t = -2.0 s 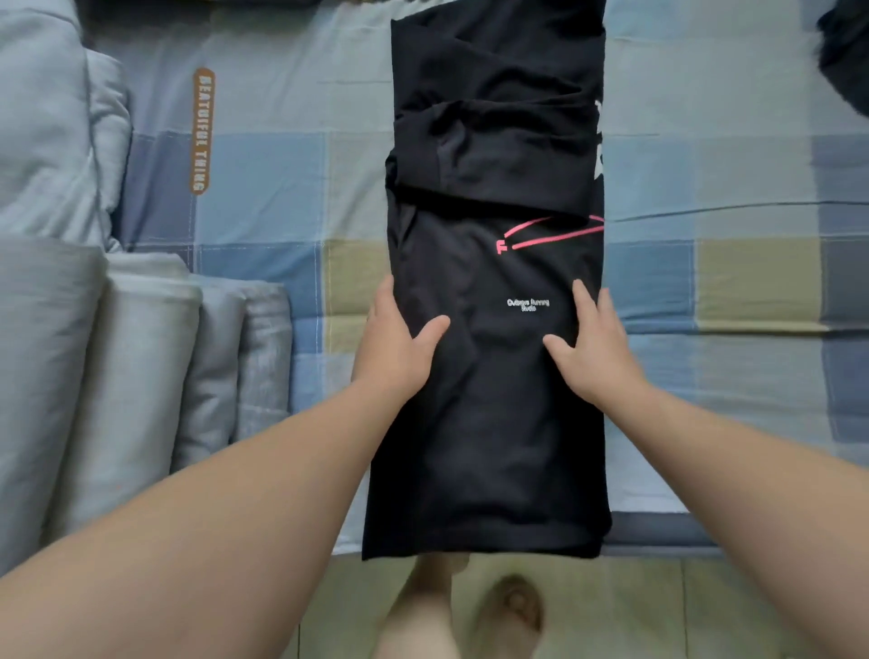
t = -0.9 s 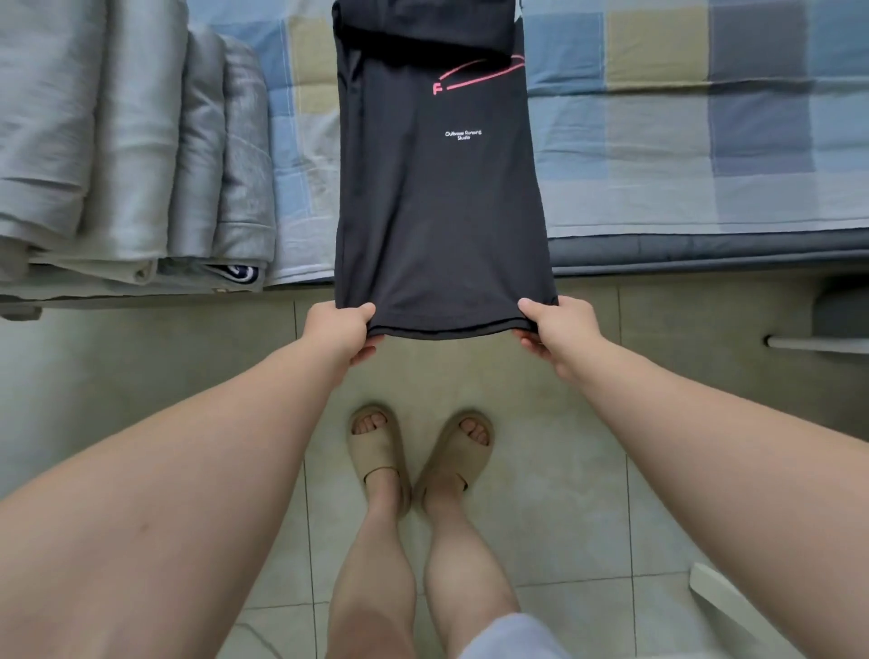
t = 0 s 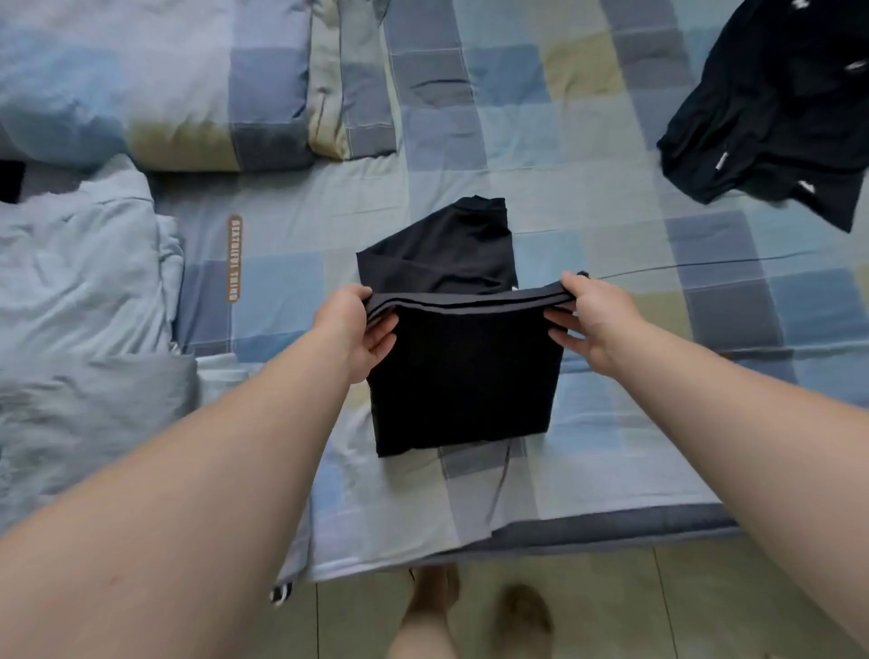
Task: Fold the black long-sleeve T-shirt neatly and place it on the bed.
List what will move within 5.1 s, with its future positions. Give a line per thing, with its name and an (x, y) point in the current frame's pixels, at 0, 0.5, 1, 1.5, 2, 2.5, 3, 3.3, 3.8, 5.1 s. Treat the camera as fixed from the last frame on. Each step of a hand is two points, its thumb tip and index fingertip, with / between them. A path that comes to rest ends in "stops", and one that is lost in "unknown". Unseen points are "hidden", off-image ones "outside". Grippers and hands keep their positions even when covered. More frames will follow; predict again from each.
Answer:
black long-sleeve T-shirt with pink print: (462, 347) (450, 319) (448, 322) (446, 318) (450, 129) (446, 311) (447, 311) (448, 310) (449, 314) (454, 301)
left hand: (372, 295)/(382, 295) (391, 196)/(392, 201) (438, 261)/(419, 231) (408, 253)/(379, 267) (367, 113)/(356, 115) (407, 350)/(397, 360) (390, 343)/(399, 312) (405, 350)/(410, 345) (382, 313)/(376, 343) (428, 279)/(421, 251)
right hand: (562, 275)/(558, 283) (505, 199)/(501, 205) (471, 251)/(482, 217) (481, 244)/(488, 246) (530, 89)/(525, 81) (514, 323)/(521, 334) (519, 305)/(515, 276) (518, 296)/(518, 300) (542, 281)/(545, 297) (505, 212)/(503, 222)

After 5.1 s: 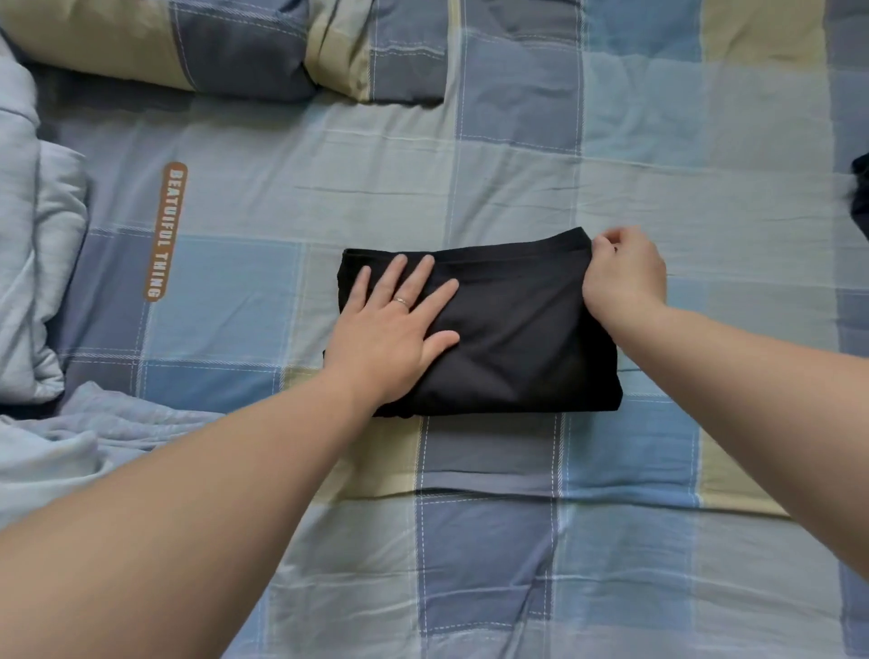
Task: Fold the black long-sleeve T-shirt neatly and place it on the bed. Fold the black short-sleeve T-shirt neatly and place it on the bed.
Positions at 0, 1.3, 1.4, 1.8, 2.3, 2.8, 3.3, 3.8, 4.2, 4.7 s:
black long-sleeve T-shirt with pink print: (482, 329) (473, 320) (449, 307) outside (21, 537) (89, 493) (32, 476) (32, 476) hidden hidden
left hand: (455, 329)/(451, 276) (326, 309)/(306, 333) (182, 329)/(187, 351) unknown
right hand: (600, 238)/(591, 252) (544, 279)/(563, 271) (524, 262)/(542, 245) unknown

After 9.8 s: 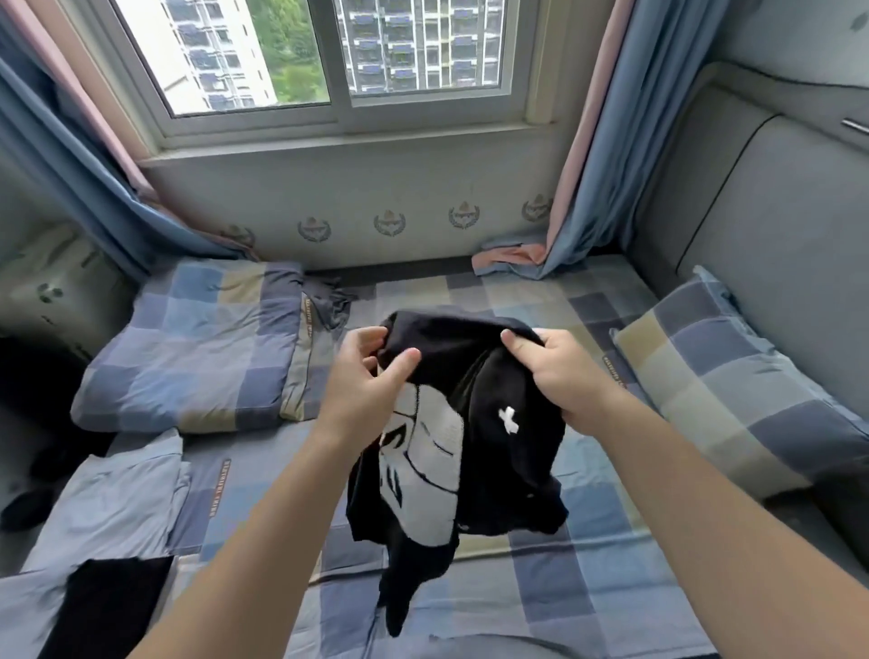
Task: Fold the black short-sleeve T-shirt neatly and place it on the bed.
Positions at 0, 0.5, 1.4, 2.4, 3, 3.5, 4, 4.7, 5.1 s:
black short-sleeve T-shirt with white leaf print: (455, 442) (496, 428) (494, 460) (387, 360) (368, 371) (335, 421) (368, 438) outside (430, 543)
left hand: (412, 347)/(393, 332) (440, 362)/(433, 387) (457, 404)/(440, 360) (285, 232)/(296, 247) (220, 184)/(223, 211) (218, 271)/(177, 257) (185, 347)/(188, 363) (205, 483)/(197, 497) (288, 377)/(284, 382)
right hand: (501, 334)/(494, 363) (575, 298)/(555, 293) (455, 335)/(471, 351) (496, 204)/(480, 217) (444, 176)/(438, 195) (470, 259)/(461, 268) (534, 307)/(529, 317) (707, 445)/(714, 467) (539, 358)/(544, 370)

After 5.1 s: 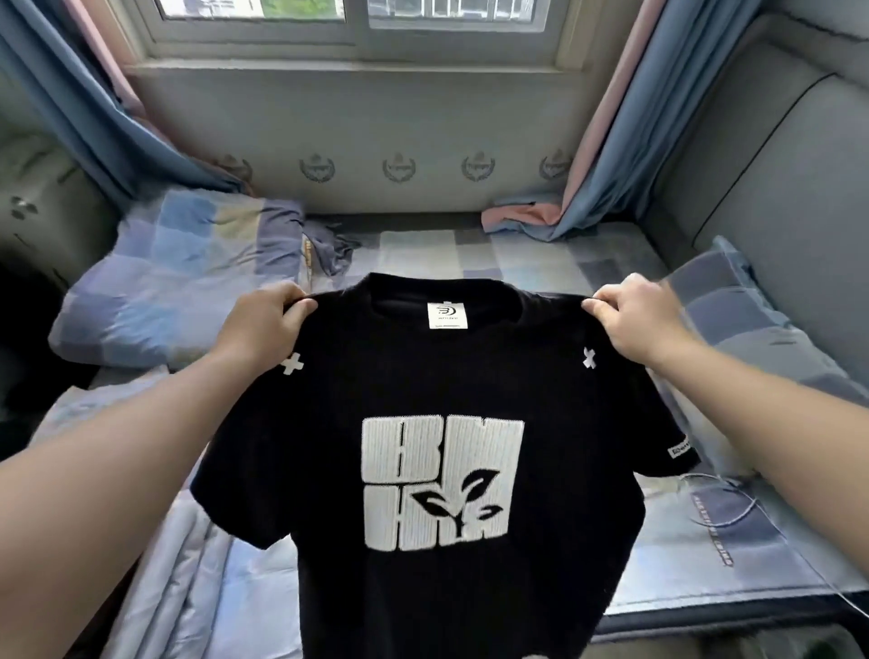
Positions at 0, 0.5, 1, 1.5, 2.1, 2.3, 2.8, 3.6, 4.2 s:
black short-sleeve T-shirt with white leaf print: (451, 482) (420, 436) (420, 436) (426, 452) (440, 457) (438, 455) (426, 455) (404, 467) (411, 460)
left hand: (312, 298)/(306, 305) (379, 345)/(360, 324) (420, 501)/(414, 474) (478, 552)/(490, 528) (491, 542)/(503, 543) (478, 555)/(489, 544) (341, 580)/(346, 550) (285, 580)/(297, 574) (317, 515)/(308, 516)
right hand: (585, 298)/(588, 312) (443, 348)/(468, 332) (484, 475)/(493, 452) (538, 553)/(530, 528) (569, 553)/(562, 548) (565, 556)/(558, 551) (432, 571)/(421, 534) (430, 573)/(423, 572) (371, 516)/(368, 482)

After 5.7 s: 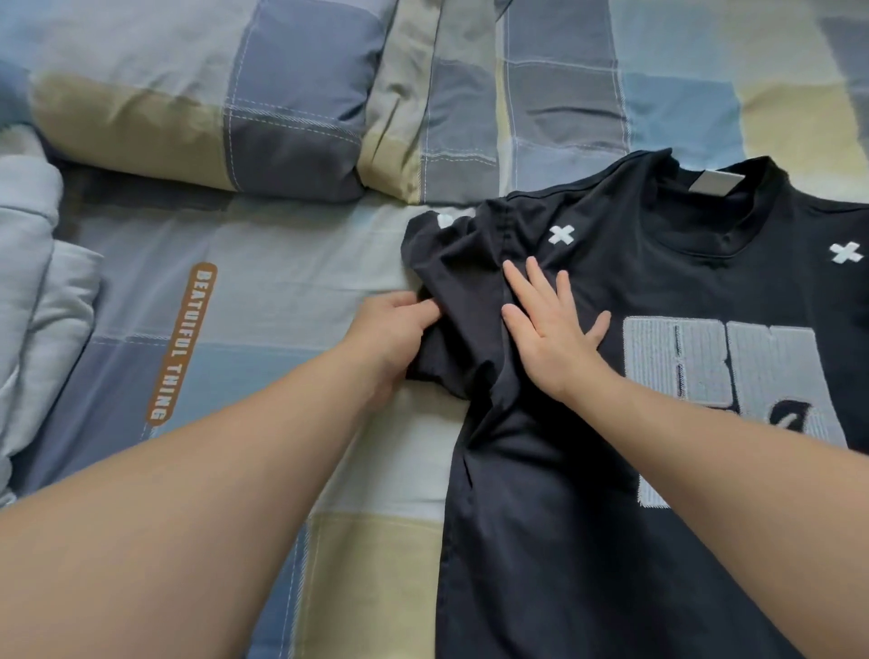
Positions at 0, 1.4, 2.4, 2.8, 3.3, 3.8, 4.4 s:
black short-sleeve T-shirt with white leaf print: (679, 435) (664, 422) (729, 485) (731, 495) (731, 495) (731, 495) (670, 389)
left hand: (444, 303)/(447, 307) (399, 305)/(381, 256) outside outside outside outside outside
right hand: (509, 305)/(505, 260) (499, 319)/(504, 272) outside outside outside outside outside

